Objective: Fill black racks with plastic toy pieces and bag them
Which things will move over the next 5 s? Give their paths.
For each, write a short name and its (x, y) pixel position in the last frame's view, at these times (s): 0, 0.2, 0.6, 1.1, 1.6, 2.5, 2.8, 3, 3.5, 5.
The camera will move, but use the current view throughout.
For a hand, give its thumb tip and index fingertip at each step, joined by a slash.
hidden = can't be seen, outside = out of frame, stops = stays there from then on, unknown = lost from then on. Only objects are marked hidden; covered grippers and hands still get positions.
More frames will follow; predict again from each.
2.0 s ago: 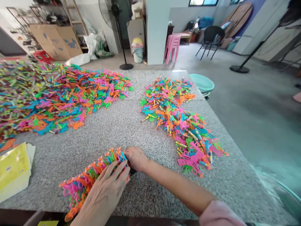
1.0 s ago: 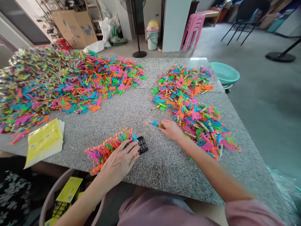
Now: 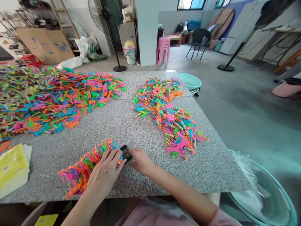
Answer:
black rack filled with toys: (93, 166) (92, 165) (92, 166) (90, 168) (91, 166) (88, 167) (87, 168) (88, 167) (87, 168) (84, 170)
orange plastic toy piece: hidden (158, 116) (140, 141) (137, 143) hidden hidden hidden hidden hidden hidden
pink and blue toy piece: hidden hidden (149, 132) (149, 132) (149, 132) (147, 135) (137, 146) (128, 154) (127, 155) hidden
left hand: (123, 158)/(124, 153) (118, 161)/(126, 159) (122, 162)/(123, 156) (118, 167)/(120, 159) (118, 169)/(120, 159) (120, 166)/(119, 157) (119, 166)/(119, 157) (119, 166)/(119, 158) (117, 165)/(120, 156) (117, 163)/(120, 156)
right hand: (133, 155)/(131, 150) (158, 127)/(158, 122) (153, 139)/(153, 136) (143, 154)/(144, 153) unknown

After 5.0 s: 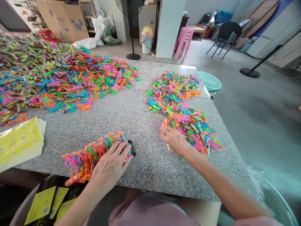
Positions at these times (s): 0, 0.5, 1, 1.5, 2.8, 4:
black rack filled with toys: (96, 157) (98, 156) (99, 153) (100, 149) (96, 157) (94, 157)
pink and blue toy piece: (167, 142) (152, 146) (141, 141) (131, 143) hidden hidden
orange and pink toy piece: (164, 124) (164, 124) (164, 124) (164, 124) (136, 147) hidden
right hand: (165, 137)/(162, 138) (148, 155)/(153, 154) (135, 147)/(134, 144) (127, 145)/(126, 144) (133, 156)/(132, 156) (161, 125)/(156, 126)

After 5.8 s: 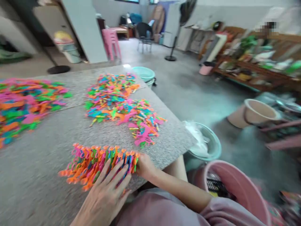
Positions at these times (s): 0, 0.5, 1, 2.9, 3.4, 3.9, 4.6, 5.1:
black rack filled with toys: (103, 164) (104, 163) (104, 163) hidden hidden (121, 211) (124, 218) (152, 201)
clear plastic bag: hidden (195, 134) (209, 138) hidden hidden (106, 158) (115, 161) (144, 154)
right hand: (131, 169)/(127, 164) (205, 151)/(200, 143) (208, 149)/(215, 155) unknown

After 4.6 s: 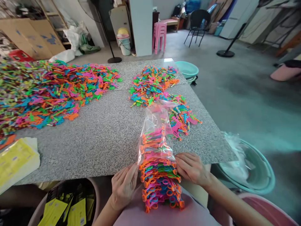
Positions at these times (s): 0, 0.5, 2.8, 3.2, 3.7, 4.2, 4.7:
black rack filled with toys: (159, 171) (177, 170) hidden outside outside outside hidden
clear plastic bag: (157, 132) (184, 136) hidden hidden outside outside hidden
black rack with yellow label: hidden hidden hidden hidden outside outside (190, 159)
left hand: (136, 169)/(139, 166) (147, 168)/(152, 168) outside (222, 164)/(209, 156) unknown
right hand: (177, 163)/(173, 164) (189, 171)/(188, 176) outside unknown

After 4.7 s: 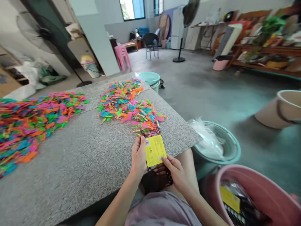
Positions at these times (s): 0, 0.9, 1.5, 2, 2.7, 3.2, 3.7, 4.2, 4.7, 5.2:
black rack with yellow label: (156, 154) (115, 160) (116, 151) (112, 152) (109, 152) (109, 153) (108, 152) (106, 153) (112, 153) (112, 153)
pink and blue toy piece: hidden (147, 136) (102, 161) (98, 167) (89, 168) (93, 172) (93, 172) (94, 172) (94, 172) (95, 170)
green and pink toy piece: hidden (143, 145) (143, 145) (143, 145) (128, 149) (117, 151) (107, 152) (107, 149) (101, 149) (101, 144)
left hand: (142, 136)/(145, 140) (120, 171)/(116, 160) (129, 166)/(128, 158) (128, 165)/(117, 154) (98, 174)/(90, 174) (100, 174)/(99, 173) stops
right hand: (161, 155)/(155, 155) (145, 141)/(145, 141) (102, 168)/(102, 168) (100, 171)/(97, 169) (138, 143)/(133, 145) (127, 151)/(125, 150) (118, 150)/(118, 151) (116, 149)/(116, 150) (114, 150)/(113, 150) (103, 156)/(104, 153)

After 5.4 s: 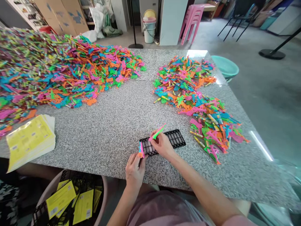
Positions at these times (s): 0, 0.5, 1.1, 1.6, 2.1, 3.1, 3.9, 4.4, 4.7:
black rack with yellow label: (162, 143) (163, 140) (162, 139) (167, 146) (172, 148) (172, 147) (169, 147) (169, 147) (173, 146)
pink and blue toy piece: (142, 150) (140, 150) (140, 149) (143, 150) (148, 153) (148, 156) hidden hidden hidden
green and pink toy piece: (158, 132) (142, 137) (139, 139) (145, 141) (149, 144) (149, 142) hidden hidden hidden
green and pink toy piece: hidden hidden hidden (206, 152) (197, 155) (156, 148) (150, 151) stops
green and pink toy piece: hidden hidden hidden hidden hidden hidden (188, 145) (178, 145) (152, 139)
left hand: (145, 156)/(145, 157) (146, 157)/(146, 158) (146, 156)/(145, 157) (149, 152)/(147, 145) (151, 152)/(153, 143) (152, 158)/(155, 145) (151, 155)/(154, 147) (150, 156)/(155, 149) (149, 156)/(155, 150)
right hand: (151, 140)/(150, 139) (143, 140)/(140, 139) (139, 141)/(137, 141) (208, 165)/(197, 154) (197, 163)/(201, 161) (154, 155)/(152, 153) (194, 163)/(185, 161) (179, 151)/(177, 150) (150, 140)/(148, 138)

